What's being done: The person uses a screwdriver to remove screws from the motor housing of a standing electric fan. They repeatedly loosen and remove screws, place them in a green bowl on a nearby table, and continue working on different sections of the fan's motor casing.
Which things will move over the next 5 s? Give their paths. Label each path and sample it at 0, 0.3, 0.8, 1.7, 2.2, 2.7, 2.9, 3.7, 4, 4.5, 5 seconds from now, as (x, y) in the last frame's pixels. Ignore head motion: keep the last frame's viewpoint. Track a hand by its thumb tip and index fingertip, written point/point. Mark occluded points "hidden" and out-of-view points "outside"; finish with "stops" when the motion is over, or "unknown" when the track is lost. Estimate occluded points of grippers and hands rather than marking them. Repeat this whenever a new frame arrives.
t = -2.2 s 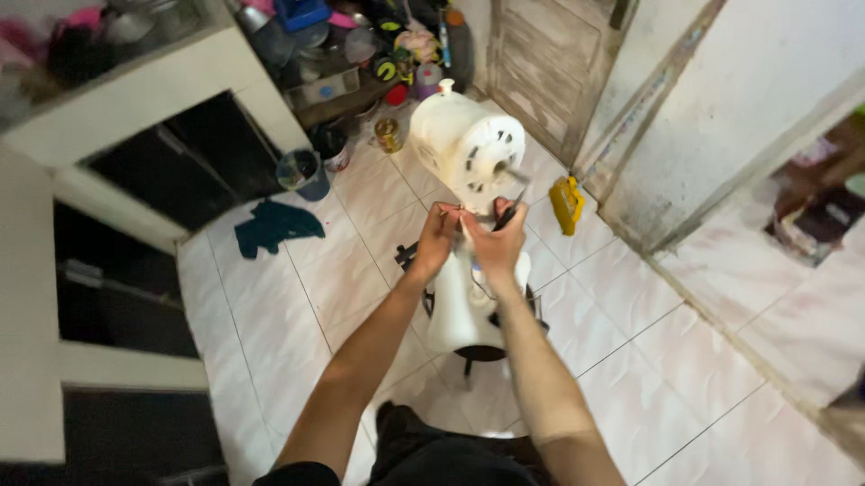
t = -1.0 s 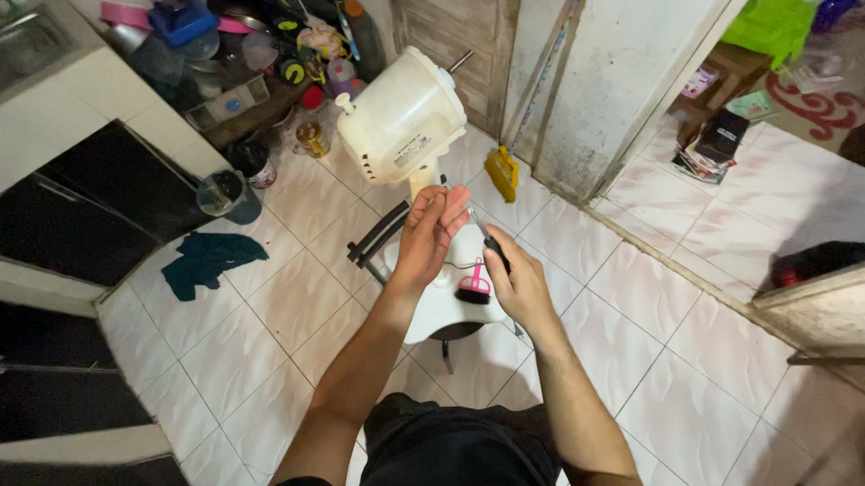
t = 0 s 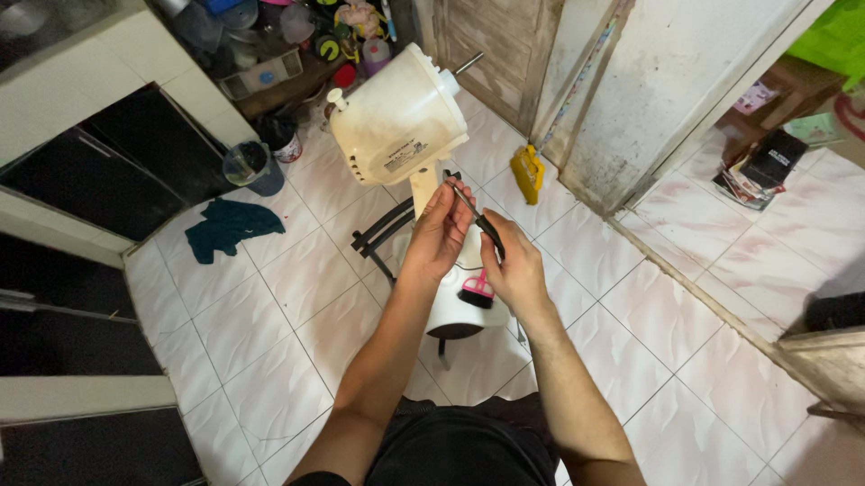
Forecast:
white standing fan: (401, 132) (401, 132) (401, 132) (401, 132) (401, 132) (405, 121) (408, 117) (424, 115) (411, 112) stops
black-handled screwdriver: (481, 221) (475, 211) (477, 217) (455, 196) (442, 190) (450, 180) (468, 181) (468, 190) (459, 178) (445, 185) (444, 184)
small metal screw: (449, 181) (451, 178) (462, 169) (456, 151) (450, 149) hidden hidden hidden hidden hidden hidden
left hand: (444, 188)/(454, 182) (448, 186)/(458, 182) (454, 175)/(467, 173) (445, 155)/(458, 149) (440, 157)/(454, 148) (421, 183)/(338, 120) (407, 160)/(349, 76) (413, 161)/(361, 89) (401, 163)/(359, 86) stops
right hand: (484, 234)/(488, 210) (482, 235)/(482, 214) (481, 234)/(485, 217) (451, 215)/(464, 202) (437, 212)/(449, 190) (450, 194)/(466, 191) (470, 193)/(478, 192) (474, 206)/(486, 198) (468, 203)/(477, 195) (454, 205)/(458, 196) (443, 220)/(448, 202)

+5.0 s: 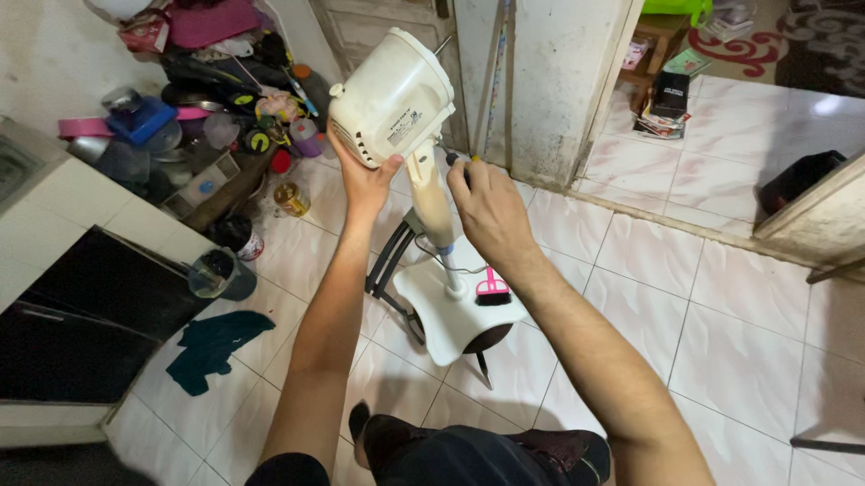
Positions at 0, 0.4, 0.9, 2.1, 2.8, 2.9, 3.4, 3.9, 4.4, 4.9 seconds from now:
right hand: (463, 193)/(462, 173) (472, 176)/(485, 161) (473, 163)/(481, 167) (460, 186)/(453, 170) (468, 181)/(473, 154) (460, 174)/(463, 180) (455, 178)/(466, 172) (467, 184)/(472, 168) (475, 176)/(477, 167) (450, 179)/(472, 181)

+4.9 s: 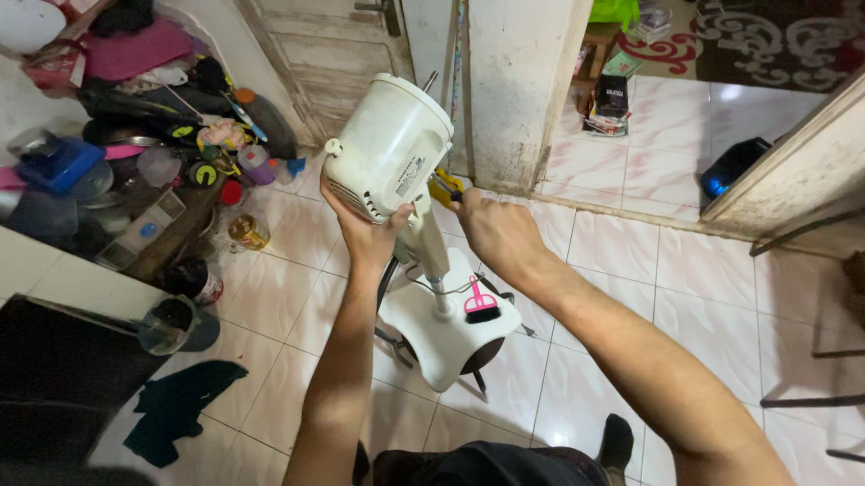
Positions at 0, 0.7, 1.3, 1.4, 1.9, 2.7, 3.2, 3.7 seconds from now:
white standing fan: (392, 163) (396, 166) (391, 164) (388, 161) (392, 162) (397, 176) (396, 177) (399, 185)
left hand: (412, 205)/(330, 162) (417, 206)/(334, 162) (412, 207)/(329, 164) (409, 204)/(324, 166) (413, 207)/(331, 157) (423, 215)/(339, 167) (416, 215)/(337, 175) (424, 227)/(330, 187)
right hand: (454, 209)/(474, 209) (468, 226)/(434, 193) (468, 201)/(459, 223) (467, 200)/(454, 222) (468, 235)/(439, 204) (473, 219)/(483, 198) (472, 201)/(469, 230) (451, 208)/(459, 210)

